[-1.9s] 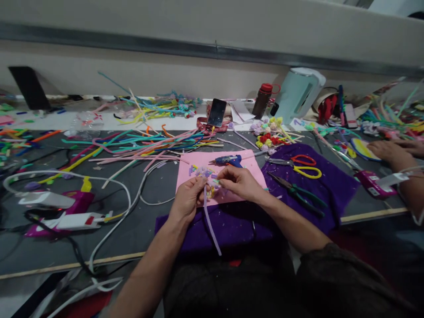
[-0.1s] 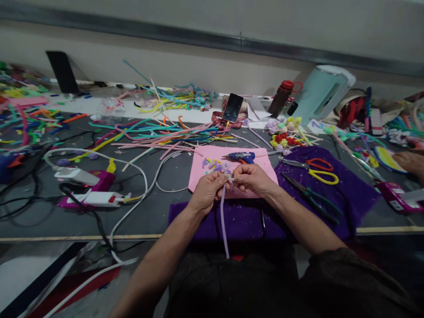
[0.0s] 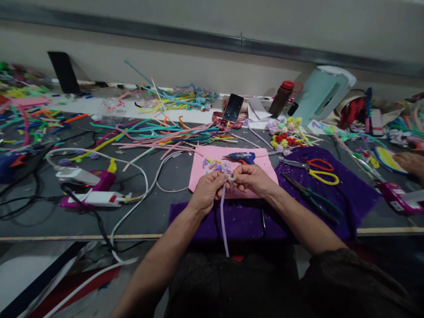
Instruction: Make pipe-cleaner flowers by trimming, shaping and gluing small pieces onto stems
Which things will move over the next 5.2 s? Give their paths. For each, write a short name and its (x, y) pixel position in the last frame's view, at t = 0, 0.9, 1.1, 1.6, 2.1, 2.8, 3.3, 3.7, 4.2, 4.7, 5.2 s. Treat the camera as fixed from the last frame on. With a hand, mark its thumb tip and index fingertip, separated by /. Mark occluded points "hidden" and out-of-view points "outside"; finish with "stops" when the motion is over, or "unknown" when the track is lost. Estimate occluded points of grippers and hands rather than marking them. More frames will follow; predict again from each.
lavender pipe-cleaner flower with stem: (222, 208) (220, 204) (219, 204) (222, 203) (222, 207) (221, 207) (219, 207) (221, 207) (223, 203) (222, 204) (224, 199)
right hand: (236, 179)/(236, 180) (237, 171)/(241, 171) (235, 174)/(236, 175) (231, 181)/(235, 187) (236, 171)/(233, 177) (234, 175)/(235, 180) (239, 172)/(235, 171) (234, 181)/(232, 181) (237, 172)/(240, 173) (249, 160)/(249, 162) (231, 172)/(233, 176)

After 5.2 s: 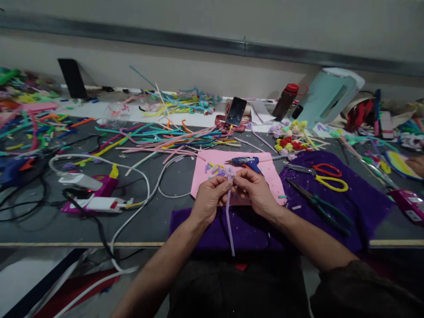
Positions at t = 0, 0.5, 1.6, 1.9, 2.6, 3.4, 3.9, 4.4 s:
lavender pipe-cleaner flower with stem: (227, 208) (225, 212) (222, 206) (221, 208) (218, 206) (218, 201) stops
blue hot glue gun: (247, 162) (247, 162) (246, 162) (251, 156) (262, 154) (252, 173) stops
left hand: (233, 181)/(230, 187) (233, 183)/(231, 192) (228, 179)/(226, 188) (227, 179)/(226, 189) (219, 175)/(219, 185) (218, 175)/(216, 181) stops
right hand: (235, 179)/(237, 183) (235, 181)/(239, 186) (252, 174)/(257, 172) (259, 167)/(259, 169) (265, 175)/(258, 165) (255, 193)/(248, 192) (252, 191)/(249, 195) (250, 191)/(249, 195)

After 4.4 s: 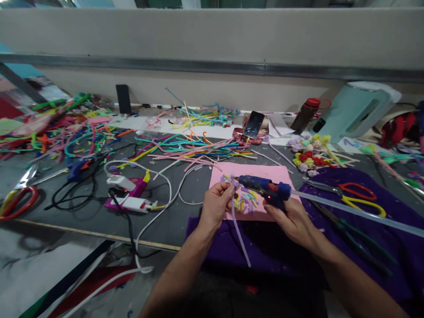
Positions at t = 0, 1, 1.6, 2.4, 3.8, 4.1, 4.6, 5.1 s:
lavender pipe-cleaner flower with stem: (233, 212) (233, 213) (233, 214) (232, 219) (227, 227) (223, 237) stops
blue hot glue gun: (268, 188) (268, 189) (265, 192) (266, 177) stops
left hand: (238, 187)/(234, 192) (238, 187)/(234, 192) (237, 186)/(234, 191) (239, 189)/(237, 198) (250, 201)/(250, 207) (251, 207)/(250, 214) stops
right hand: (267, 206)/(266, 209) (268, 209)/(270, 211) (267, 212)/(267, 211) (270, 182)/(271, 179) (266, 193)/(262, 195) (264, 195)/(262, 196) (261, 201)/(260, 201) (263, 203)/(260, 203)

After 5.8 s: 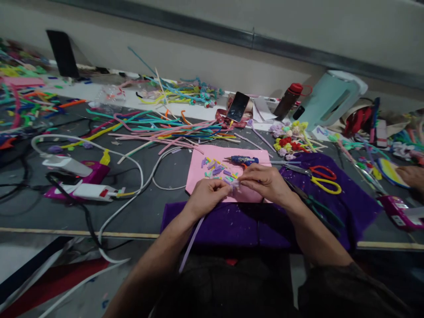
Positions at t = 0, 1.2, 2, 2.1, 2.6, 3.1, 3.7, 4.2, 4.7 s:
lavender pipe-cleaner flower with stem: (201, 221) (216, 201) (228, 202) (230, 203) (229, 206) (229, 207) (230, 205) (232, 202) (238, 206)
left hand: (232, 189)/(230, 197) (225, 176)/(226, 178) (220, 173)/(222, 175) (221, 174)/(223, 175) (222, 174)/(222, 177) (222, 175)/(221, 178) (226, 181)/(227, 176) (225, 183)/(226, 174) (223, 174)/(221, 183)
right hand: (243, 184)/(237, 182) (238, 177)/(237, 175) (224, 181)/(225, 189) (225, 182)/(226, 190) (223, 185)/(225, 193) (222, 187)/(224, 195) (223, 187)/(226, 196) (227, 183)/(228, 194) (228, 183)/(232, 187)

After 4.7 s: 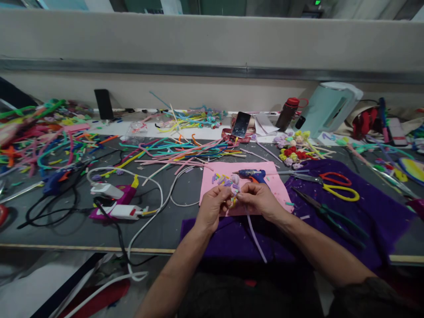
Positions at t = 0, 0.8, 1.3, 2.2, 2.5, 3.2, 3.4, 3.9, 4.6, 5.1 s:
lavender pipe-cleaner flower with stem: (248, 217) (242, 219) (236, 219) (226, 213) (220, 216) (220, 216) (222, 213) stops
left hand: (232, 188)/(231, 196) (234, 190)/(234, 196) (234, 190)/(236, 195) (226, 189)/(223, 189) (227, 189)/(228, 190) (228, 189)/(228, 192) stops
right hand: (237, 196)/(241, 199) (233, 199)/(236, 206) (240, 191)/(238, 187) (260, 178)/(258, 177) (247, 192)/(242, 192) (246, 186)/(240, 181) (247, 185)/(244, 185) (249, 179)/(247, 181) (241, 187)/(238, 188) (245, 181)/(244, 181)

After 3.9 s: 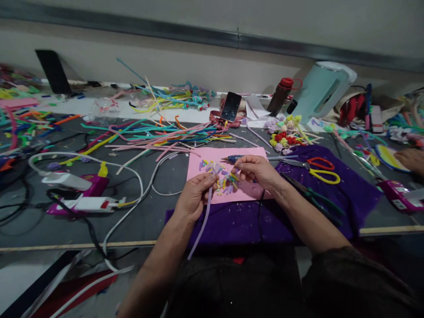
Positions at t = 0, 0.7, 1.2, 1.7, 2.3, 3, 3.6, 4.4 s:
lavender pipe-cleaner flower with stem: (209, 201) (210, 203) (210, 203) (211, 203) (217, 208) (215, 209) (210, 212) (209, 210)
right hand: (238, 166)/(235, 168) (230, 174)/(227, 176) (233, 168)/(233, 168) (234, 166)/(233, 167) (223, 175)/(225, 178) (226, 178)/(225, 184) (227, 179)/(227, 178) (232, 177)/(232, 178)

